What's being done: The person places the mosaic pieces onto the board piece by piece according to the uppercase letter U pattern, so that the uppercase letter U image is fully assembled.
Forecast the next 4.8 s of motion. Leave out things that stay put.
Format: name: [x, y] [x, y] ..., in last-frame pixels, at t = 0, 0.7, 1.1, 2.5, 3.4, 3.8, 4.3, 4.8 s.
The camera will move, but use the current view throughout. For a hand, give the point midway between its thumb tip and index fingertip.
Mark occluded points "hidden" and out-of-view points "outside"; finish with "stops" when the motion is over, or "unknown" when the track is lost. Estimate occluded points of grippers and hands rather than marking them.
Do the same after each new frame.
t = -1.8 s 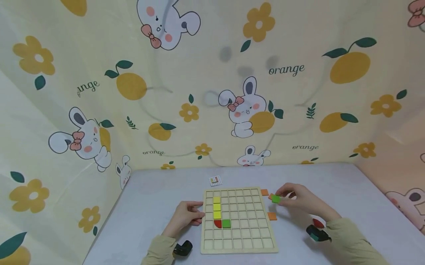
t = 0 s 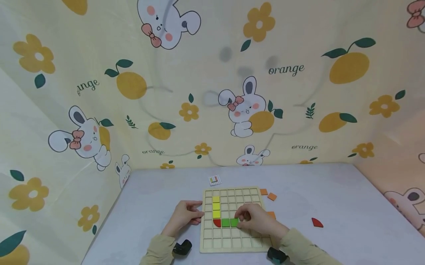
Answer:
red quarter-circle tile: [317, 222] [317, 222] [317, 222] [316, 222] [308, 216] [285, 204] [255, 211] [244, 219]
right hand: [240, 222] [263, 211] [292, 207] [317, 223] [309, 212] [288, 200] [259, 205] [248, 215]

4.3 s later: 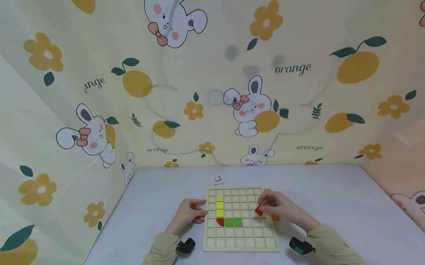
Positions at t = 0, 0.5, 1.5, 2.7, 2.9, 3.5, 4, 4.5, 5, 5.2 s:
red quarter-circle tile: [259, 211] [248, 219] stops
orange square tile: [275, 217] [275, 217] [275, 217] [275, 217] [275, 217] [275, 217] [275, 216] [272, 207] [250, 210] [247, 213]
right hand: [263, 205] [251, 214] [251, 218] [250, 219] [252, 219] [279, 212] [280, 216] [278, 208] [257, 210] [253, 213]

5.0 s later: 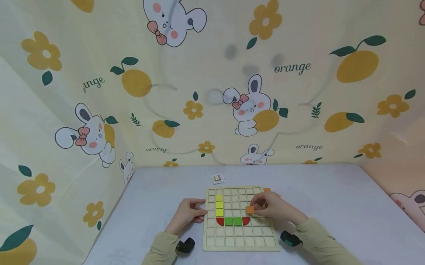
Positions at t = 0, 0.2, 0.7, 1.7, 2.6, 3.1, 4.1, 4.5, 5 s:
orange square tile: [276, 196] [276, 196] [276, 196] [276, 196] [276, 196] [275, 196] [277, 197] [265, 192] [246, 201]
right hand: [257, 210] [252, 212] [251, 211] [251, 211] [279, 193] [280, 196] [281, 197] [270, 193] [251, 201]

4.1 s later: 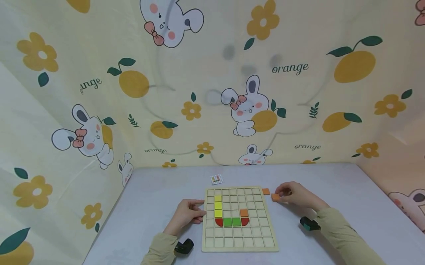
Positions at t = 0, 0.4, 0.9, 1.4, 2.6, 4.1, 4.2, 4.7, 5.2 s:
orange square tile: [276, 197] [264, 192] [245, 202] [243, 205] stops
right hand: [280, 197] [269, 193] [250, 202] [247, 203] [247, 203] [271, 190] [271, 191] [271, 191] [268, 187]

